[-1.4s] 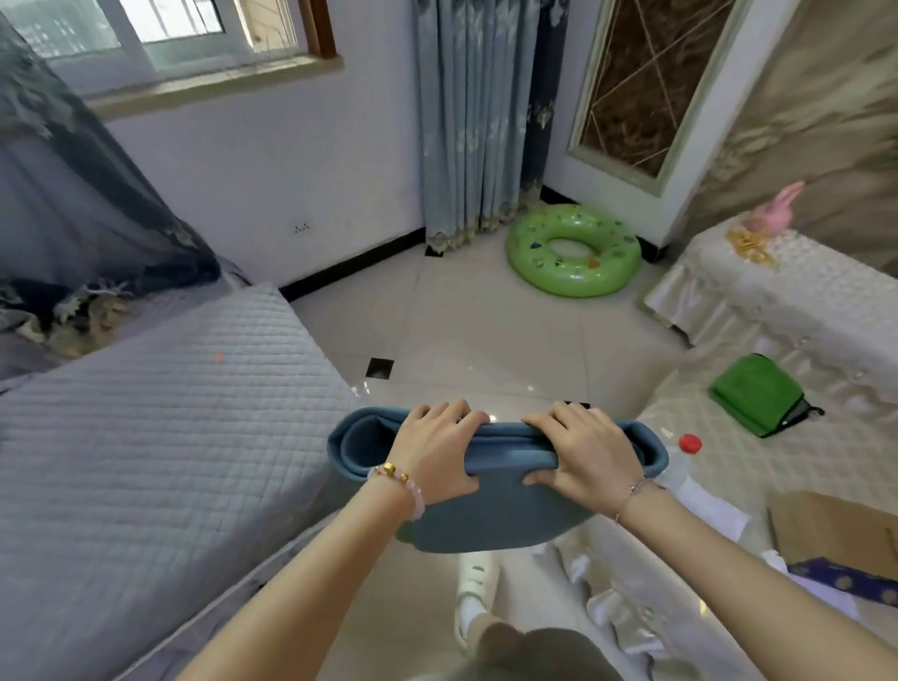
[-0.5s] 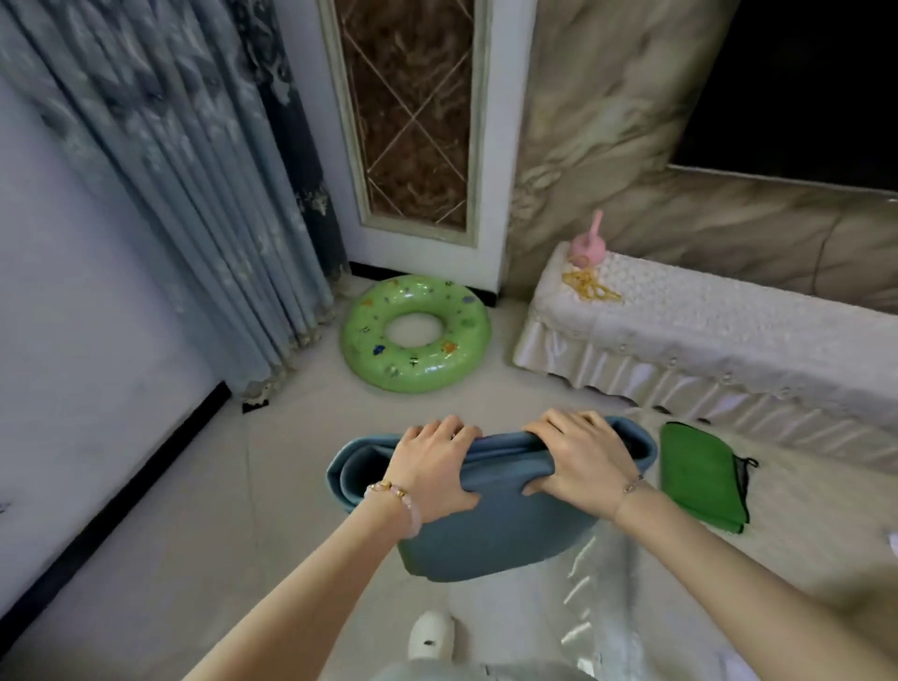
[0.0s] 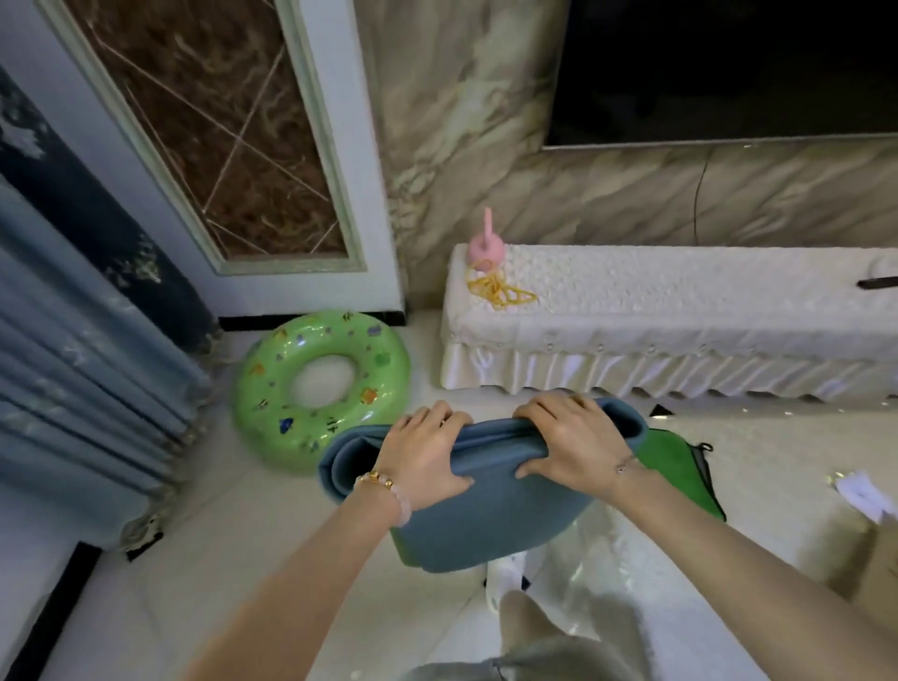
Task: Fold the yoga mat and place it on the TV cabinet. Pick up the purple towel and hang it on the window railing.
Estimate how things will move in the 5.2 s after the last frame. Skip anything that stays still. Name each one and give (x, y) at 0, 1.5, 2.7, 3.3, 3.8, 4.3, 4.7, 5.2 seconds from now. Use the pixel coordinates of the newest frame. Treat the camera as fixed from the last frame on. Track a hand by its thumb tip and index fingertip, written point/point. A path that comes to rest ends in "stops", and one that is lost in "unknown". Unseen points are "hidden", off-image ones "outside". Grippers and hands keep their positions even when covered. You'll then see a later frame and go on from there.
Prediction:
folded blue-grey yoga mat: (488, 484) (588, 230) (570, 271) (568, 262) stops
left hand: (475, 473)/(473, 416) (577, 192)/(590, 170) (552, 295)/(561, 282) (585, 211)/(585, 207) (597, 170)/(603, 175) (604, 182)/(607, 188) (595, 214)/(597, 225) (587, 327)/(586, 348)
right hand: (521, 488)/(525, 430) (615, 206)/(619, 182) (617, 317)/(607, 301) (602, 245)/(608, 225) (615, 178)/(609, 187) (615, 197)/(606, 201) (605, 233)/(595, 235) (583, 392)/(573, 384)

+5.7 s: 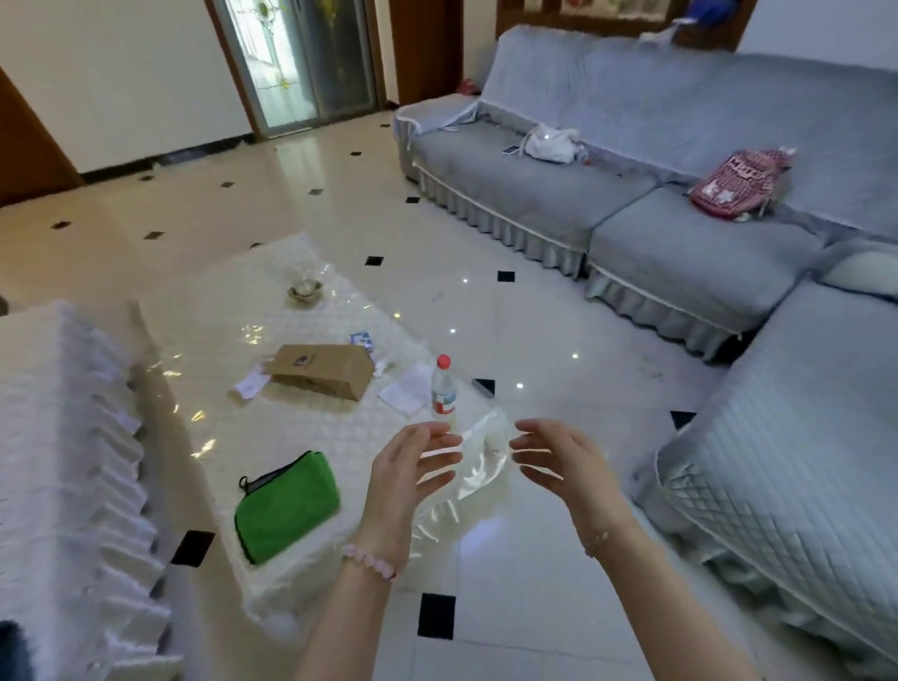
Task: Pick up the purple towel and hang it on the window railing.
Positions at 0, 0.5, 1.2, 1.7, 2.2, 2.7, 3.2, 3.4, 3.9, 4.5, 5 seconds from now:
left hand: (427, 429)/(452, 431) (557, 329)/(572, 335) (588, 207)/(603, 207) (506, 136)/(517, 138) (448, 110)/(456, 111) (393, 108)/(401, 109) (333, 94)/(341, 95) (317, 95)/(324, 96) (286, 101)/(292, 99) (246, 134)/(251, 132) (264, 204)/(266, 202)
right hand: (534, 425)/(514, 431) (652, 331)/(634, 333) (658, 204)/(646, 207) (560, 136)/(553, 137) (484, 99)/(479, 101) (426, 99)/(421, 101) (363, 89)/(358, 93) (343, 90)/(340, 93) (311, 93)/(309, 97) (268, 127)/(266, 128) (277, 202)/(276, 201)

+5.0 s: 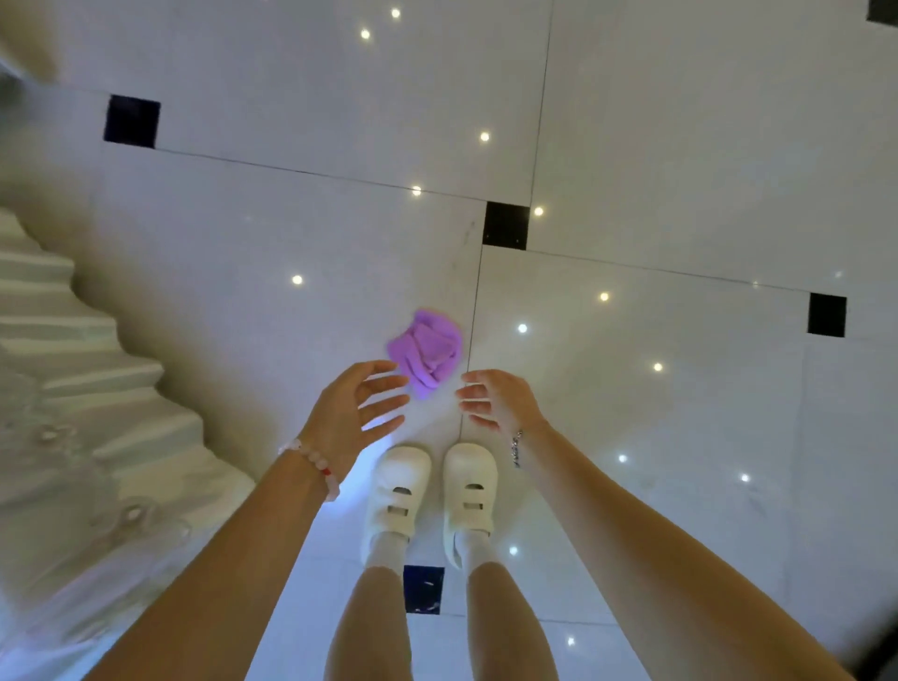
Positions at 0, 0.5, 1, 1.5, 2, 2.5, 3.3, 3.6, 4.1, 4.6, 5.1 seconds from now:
purple towel: (427, 351) (426, 352) (399, 336) outside hidden hidden hidden hidden hidden hidden hidden
left hand: (378, 364)/(398, 366) (371, 404)/(389, 402) (321, 420)/(342, 408) outside unknown
right hand: (473, 379)/(463, 383) (423, 377)/(444, 355) (409, 327)/(406, 318) unknown

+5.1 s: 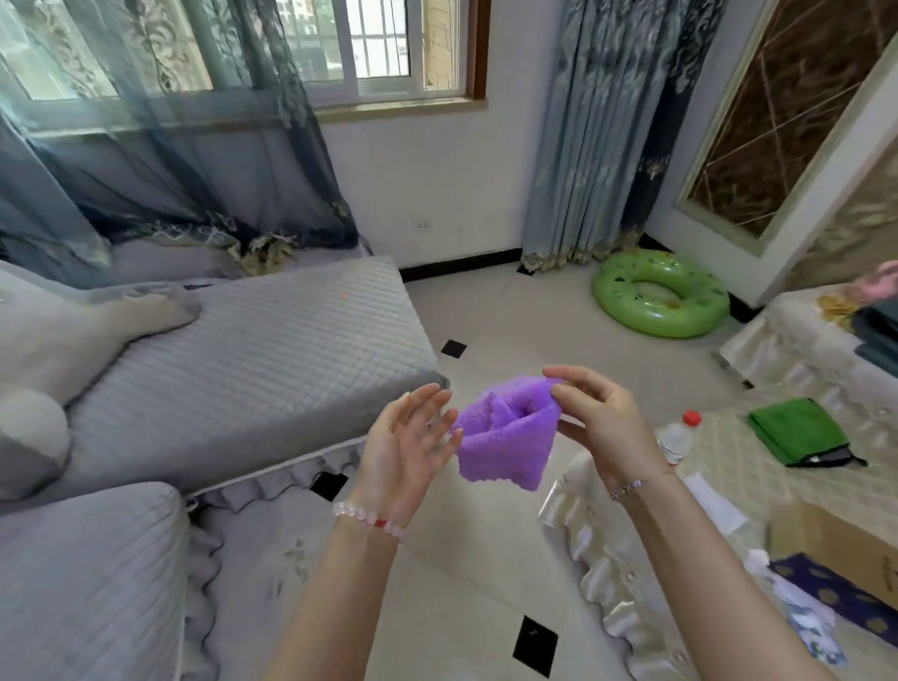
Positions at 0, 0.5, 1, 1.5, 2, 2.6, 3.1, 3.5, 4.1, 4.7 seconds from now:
purple towel: (508, 431) (496, 277) (504, 184) (491, 109) (475, 67) (459, 20) outside outside outside outside
left hand: (416, 395)/(442, 390) (432, 238)/(450, 234) (460, 161)/(472, 158) (462, 103)/(471, 100) (466, 64)/(463, 59) (444, 4)/(443, 6) outside outside outside outside
right hand: (550, 390)/(539, 374) (510, 238)/(502, 226) (514, 154)/(507, 143) (503, 86)/(498, 80) (479, 40)/(475, 35) outside outside outside outside outside

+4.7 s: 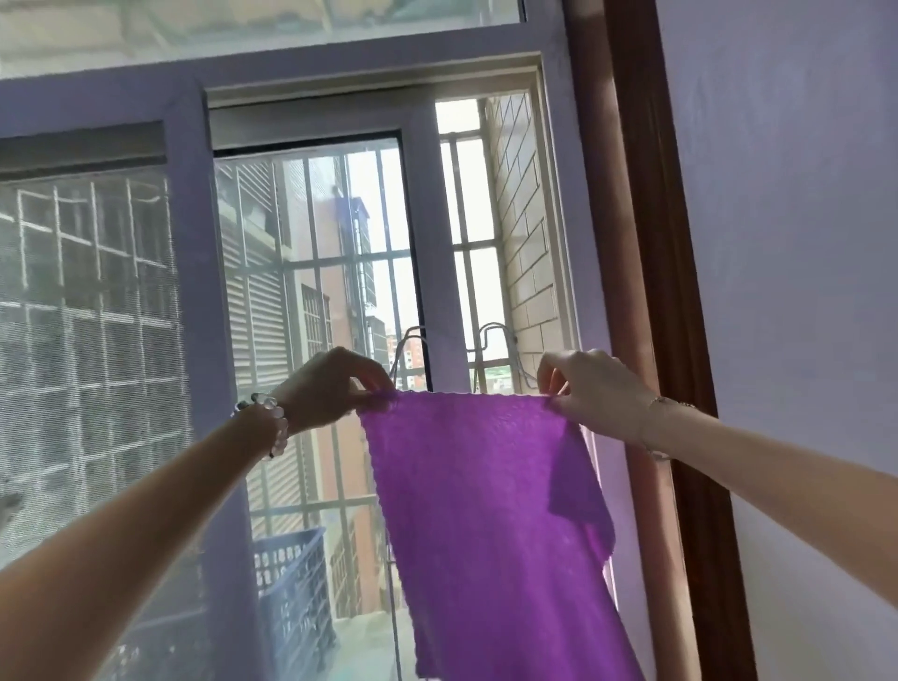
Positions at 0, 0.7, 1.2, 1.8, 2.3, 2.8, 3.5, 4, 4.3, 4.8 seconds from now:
purple towel: (494, 534) (465, 413) (472, 441) (474, 440) (480, 432) (451, 364) (448, 408) (476, 392) (464, 401) (460, 401)
left hand: (390, 407)/(401, 402) (363, 313)/(373, 311) (410, 339)/(416, 331) (403, 357)/(419, 327) (394, 403)/(386, 393) (346, 296)/(339, 294) (393, 351)/(392, 337) (394, 333)/(399, 337) (398, 325)/(397, 326) (361, 351)/(386, 342)
right hand: (542, 399)/(537, 393) (495, 292)/(484, 301) (493, 312)/(483, 327) (506, 383)/(529, 349) (524, 351)/(534, 345) (540, 266)/(535, 254) (489, 352)/(501, 321) (536, 296)/(523, 297) (530, 315)/(511, 325) (498, 317)/(491, 319)

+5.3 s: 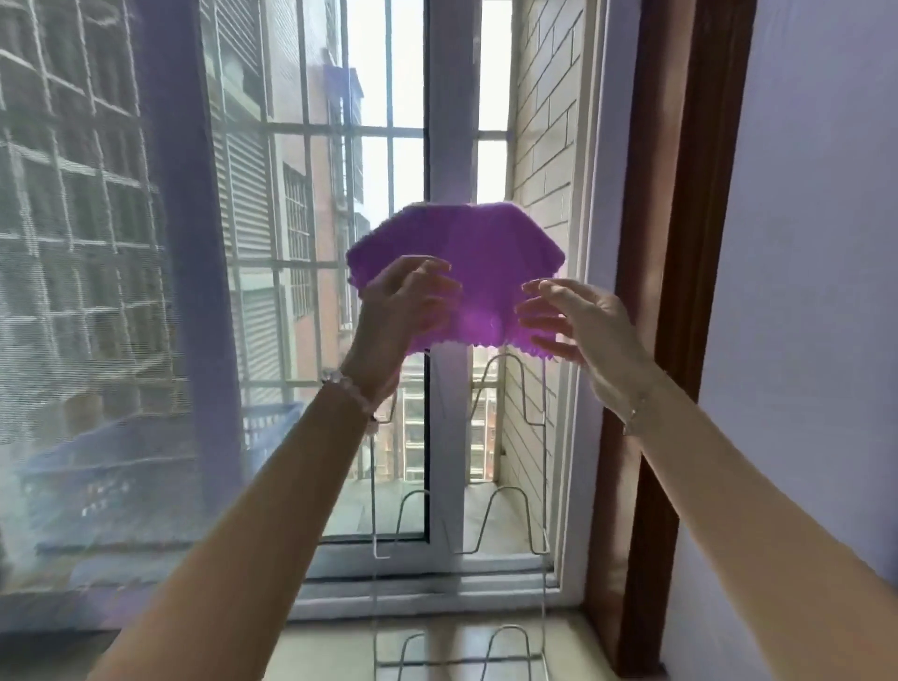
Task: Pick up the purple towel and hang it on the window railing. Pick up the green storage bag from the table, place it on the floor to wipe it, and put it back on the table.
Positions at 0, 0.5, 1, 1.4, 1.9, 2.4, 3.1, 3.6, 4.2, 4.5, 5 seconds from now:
left hand: (435, 271)/(449, 268) (498, 456)/(526, 458) (567, 514)/(596, 519) (734, 640)/(771, 663) unknown
right hand: (540, 289)/(522, 288) (614, 455)/(589, 464) (687, 523)/(657, 520) outside unknown

